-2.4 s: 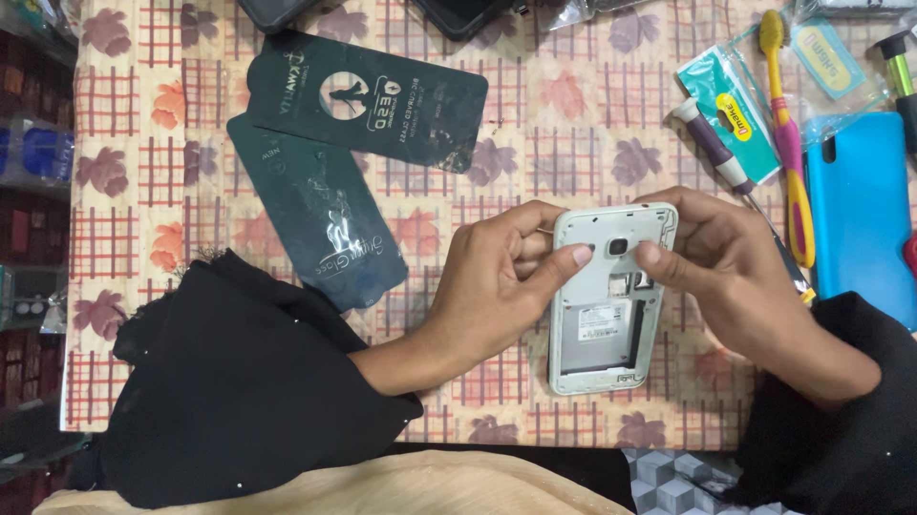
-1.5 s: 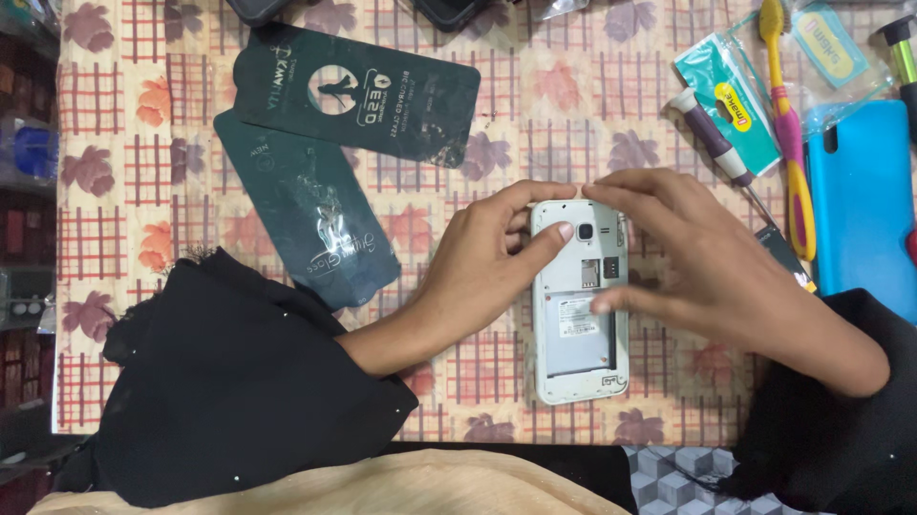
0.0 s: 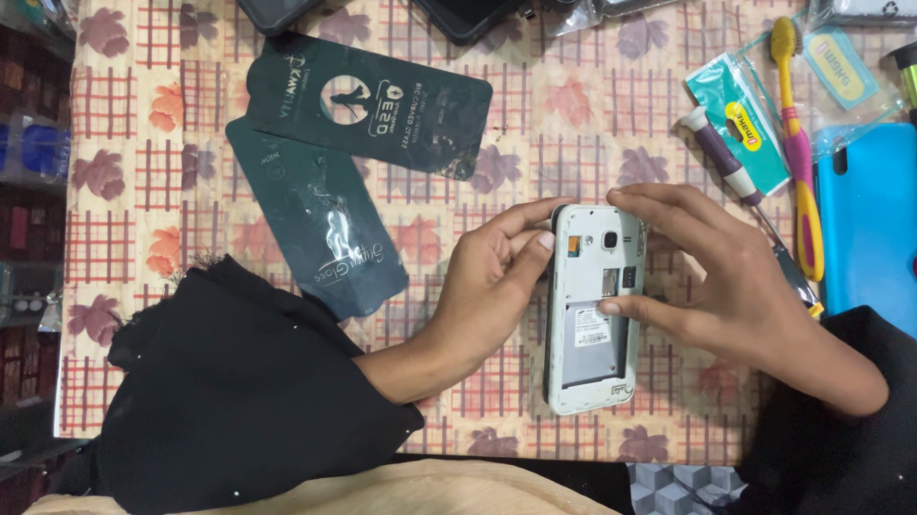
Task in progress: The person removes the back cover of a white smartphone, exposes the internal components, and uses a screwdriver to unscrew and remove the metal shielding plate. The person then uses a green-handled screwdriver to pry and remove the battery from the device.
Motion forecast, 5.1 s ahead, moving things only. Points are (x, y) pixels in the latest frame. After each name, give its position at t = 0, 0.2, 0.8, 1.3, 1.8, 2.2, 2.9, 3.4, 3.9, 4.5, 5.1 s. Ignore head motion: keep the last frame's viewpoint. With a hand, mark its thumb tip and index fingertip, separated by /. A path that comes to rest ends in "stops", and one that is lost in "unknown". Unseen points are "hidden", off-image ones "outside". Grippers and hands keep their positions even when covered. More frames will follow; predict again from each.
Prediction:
white smartphone: (595, 308) (596, 304) (592, 301) (601, 287) (602, 269) (624, 274) (593, 282) (589, 286) (596, 319) (625, 322) (612, 349)
left hand: (552, 236)/(573, 203) (545, 227)/(576, 209) (560, 249)/(575, 211) (559, 239)/(576, 215) (538, 221)/(577, 230) (559, 251)/(576, 225) (548, 229)/(581, 253) (559, 239)/(559, 268) (560, 270)/(565, 296) (598, 288)/(586, 307) (607, 289)/(584, 298)
right hand: (611, 314)/(611, 200) (611, 299)/(609, 193) (606, 304)/(627, 196) (605, 291)/(656, 184) (611, 271)/(676, 159) (634, 270)/(666, 154) (604, 283)/(645, 178) (597, 289)/(646, 191) (634, 322)/(660, 216) (679, 255)/(655, 240) (655, 282)/(639, 275)

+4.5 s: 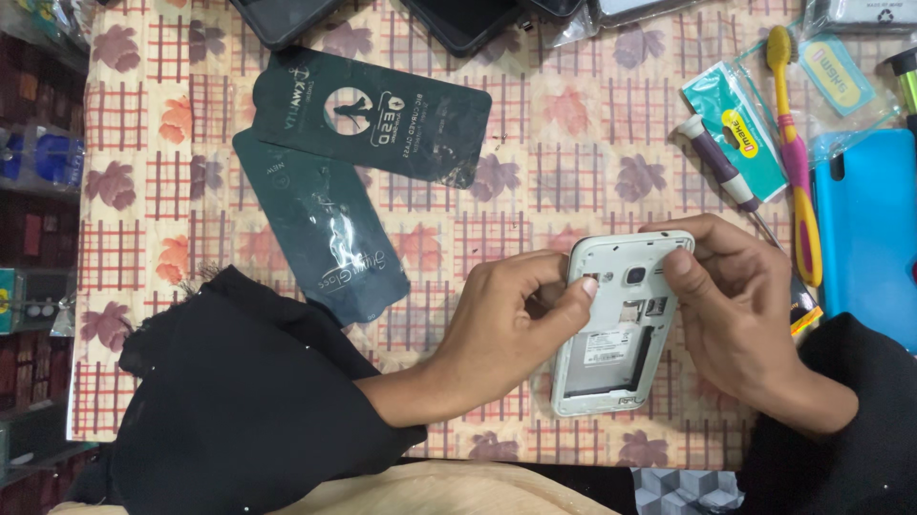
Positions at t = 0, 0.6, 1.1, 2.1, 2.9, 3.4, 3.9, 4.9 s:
white smartphone: (619, 322) (606, 349) (634, 324) (620, 243) (584, 307) (585, 356) (592, 378) (592, 378)
purple and white screwdriver: (725, 170) (725, 170) (725, 170) (725, 170) (725, 170) (729, 183) (857, 241) (887, 429)
left hand: (592, 288)/(581, 307) (600, 289)/(578, 298) (610, 324)/(595, 303) (586, 255)/(593, 196) (560, 260)/(581, 219) (577, 326)/(564, 253) (476, 153)/(493, 136) (592, 262)/(576, 235)
right hand: (673, 255)/(649, 240) (650, 282)/(634, 275) (696, 265)/(684, 254) (617, 320)/(614, 275) (606, 374)/(593, 334) (729, 189)/(749, 148) (768, 170)/outside (757, 300)/outside

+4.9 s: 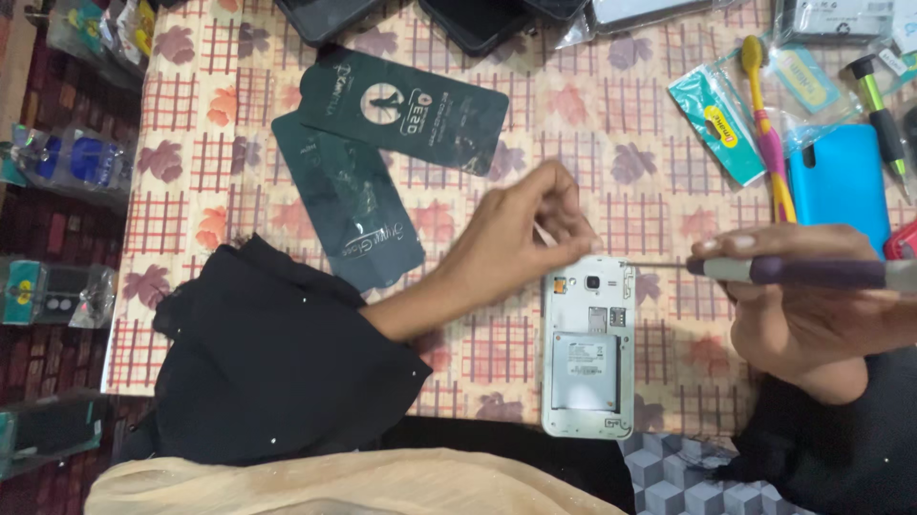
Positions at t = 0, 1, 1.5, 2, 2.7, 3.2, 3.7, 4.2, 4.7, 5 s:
purple and white screwdriver: (795, 272) (759, 280) (756, 292) (751, 327) (747, 325) (740, 318) (757, 311) stops
left hand: (587, 239)/(572, 216) (600, 257)/(582, 243) (600, 259)/(582, 245) (596, 253)/(579, 244) (596, 252)/(581, 242) (596, 254)/(588, 243) (596, 255)/(610, 237) (592, 260)/(611, 247) stops
right hand: (736, 270)/(909, 280) (724, 286)/(764, 267) (701, 309)/(730, 289) (698, 349)/(712, 304) (701, 355)/(704, 334) (696, 345)/(711, 298) (702, 346)/(730, 285) (713, 347)/(751, 295) (717, 352)/(751, 297) (708, 321)/(749, 290)

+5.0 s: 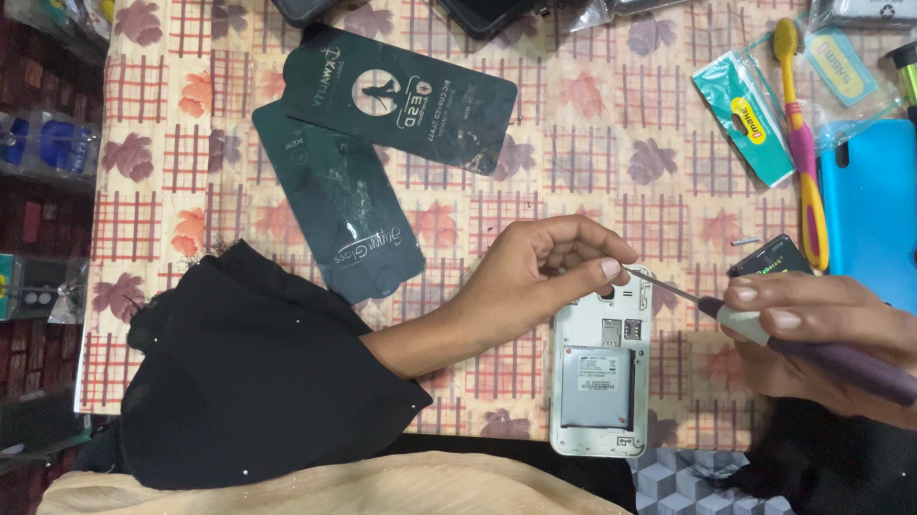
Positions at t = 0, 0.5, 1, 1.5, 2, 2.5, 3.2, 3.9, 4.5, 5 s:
purple and white screwdriver: (791, 343) (792, 332) (790, 316) (791, 312) (788, 321) (763, 278) (759, 273) (766, 259) stops
left hand: (613, 273)/(628, 257) (615, 278)/(630, 256) (611, 288)/(627, 255) (612, 289)/(629, 253) (615, 282)/(627, 252) (596, 245)/(600, 231) (601, 252)/(608, 243) (601, 255)/(610, 246) stops
right hand: (726, 334)/(777, 309) (728, 321)/(774, 306) (765, 298)/(797, 304) (757, 304)/(777, 278) (738, 364)/(768, 294) (722, 292)/(860, 251) (719, 289)/(853, 251) (723, 271)/(859, 237) (732, 268)/(875, 224) (729, 269)/(863, 231)

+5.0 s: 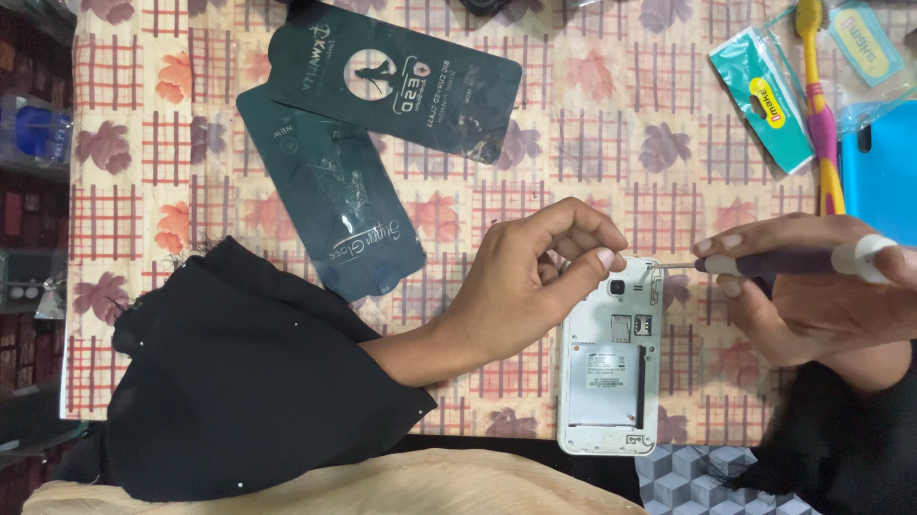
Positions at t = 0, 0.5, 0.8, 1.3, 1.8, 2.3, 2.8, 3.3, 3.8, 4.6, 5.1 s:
white smartphone: (609, 356) (609, 356) (609, 356) (609, 356) (609, 356) (609, 356) (609, 356) (604, 315) stops
purple and white screwdriver: (774, 262) (745, 262) (775, 270) (781, 283) (761, 275) (760, 265) (770, 285) (866, 129) (809, 147) stops
green and black screwdriver: outside outside outside outside outside outside outside outside outside outside (801, 207)
left hand: (601, 259)/(614, 252) (572, 207)/(595, 201) (503, 120)/(508, 102) (522, 108)/(514, 88) (527, 92)/(512, 85) (604, 231)/(584, 219) (578, 322)/(591, 320) (568, 292)/(577, 285) (577, 287)/(578, 282) (549, 233)/(583, 209) (566, 282)/(568, 277)
right hand: (735, 270)/(881, 236) (727, 291)/(748, 248) (723, 289)/(818, 238) (708, 267)/(849, 224) (712, 268)/(809, 243) (707, 264)/(798, 242) (683, 287)/(830, 244) (793, 184)/(837, 65) (830, 159)/(833, 122) outside (782, 193)/(907, 175)

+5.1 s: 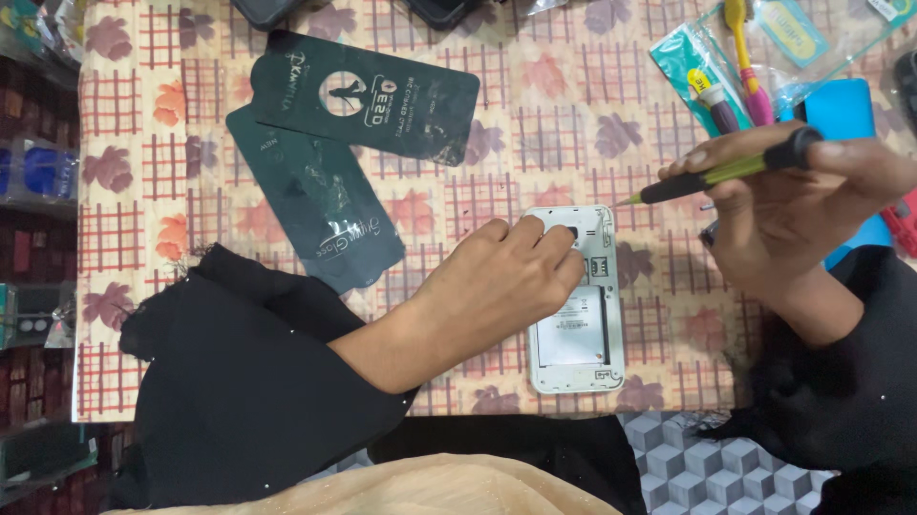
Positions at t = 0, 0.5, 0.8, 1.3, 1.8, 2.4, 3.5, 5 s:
green and black screwdriver: (719, 173) (661, 146) (638, 144) hidden hidden (698, 158) (826, 238) (682, 224)
left hand: (539, 272)/(540, 267) (538, 270)/(534, 272) (539, 270)/(535, 272) (539, 275)/(537, 272) (544, 279)/(548, 267) (538, 266)/(549, 258) (606, 269)/(616, 204) (578, 220)/(580, 163)
right hand: (718, 169)/(808, 139) (693, 179)/(754, 158) (682, 182)/(743, 157) (631, 206)/(718, 156) (629, 193)/(716, 136) (640, 195)/(730, 139) (696, 255)/(769, 213) (649, 262)/(731, 203)

